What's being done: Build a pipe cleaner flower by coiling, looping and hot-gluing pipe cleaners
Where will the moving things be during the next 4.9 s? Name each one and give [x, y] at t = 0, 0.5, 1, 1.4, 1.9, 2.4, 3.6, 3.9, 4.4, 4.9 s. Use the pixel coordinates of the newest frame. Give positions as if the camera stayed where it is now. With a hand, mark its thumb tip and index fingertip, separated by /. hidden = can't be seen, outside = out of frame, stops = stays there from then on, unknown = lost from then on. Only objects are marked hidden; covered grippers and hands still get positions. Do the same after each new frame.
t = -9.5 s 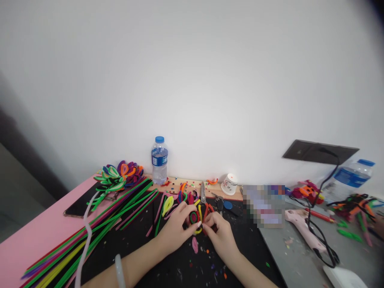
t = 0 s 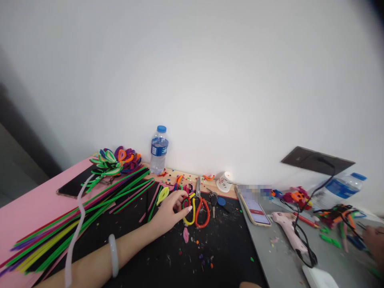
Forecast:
left hand: [189, 207]/[188, 198] [189, 206]/[187, 198] [189, 208]/[189, 199] [190, 211]/[190, 202] stops

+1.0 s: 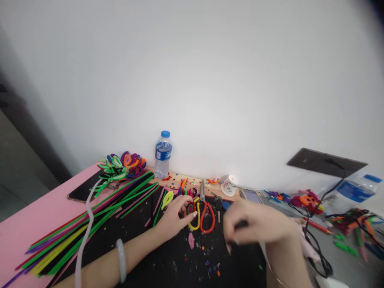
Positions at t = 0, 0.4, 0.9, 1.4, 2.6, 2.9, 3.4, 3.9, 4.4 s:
left hand: [194, 212]/[193, 203] [195, 215]/[194, 206] stops

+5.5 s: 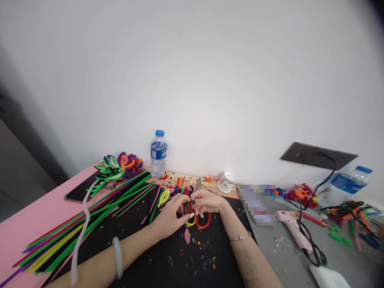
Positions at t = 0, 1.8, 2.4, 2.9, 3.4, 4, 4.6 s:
right hand: [194, 204]/[194, 204] [246, 188]/[250, 183] [243, 199]/[251, 186] [248, 182]/[252, 180] [195, 198]/[200, 208] [189, 201]/[193, 212] [188, 204]/[189, 211]

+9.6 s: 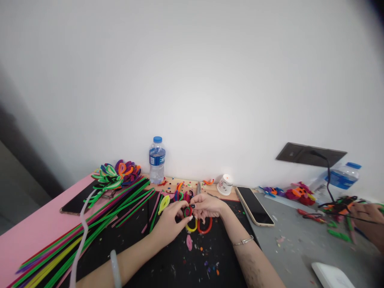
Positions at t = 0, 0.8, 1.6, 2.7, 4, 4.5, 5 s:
black, red and green pipe cleaner coil: [188, 212] [188, 213] [187, 212] [186, 208] [186, 204] [186, 207] [186, 208]
left hand: [189, 217]/[189, 208] [189, 217]/[190, 209] [188, 217]/[189, 207] [187, 213]/[186, 203] [187, 212]/[189, 197] [187, 213]/[189, 202] [189, 214]/[189, 203]

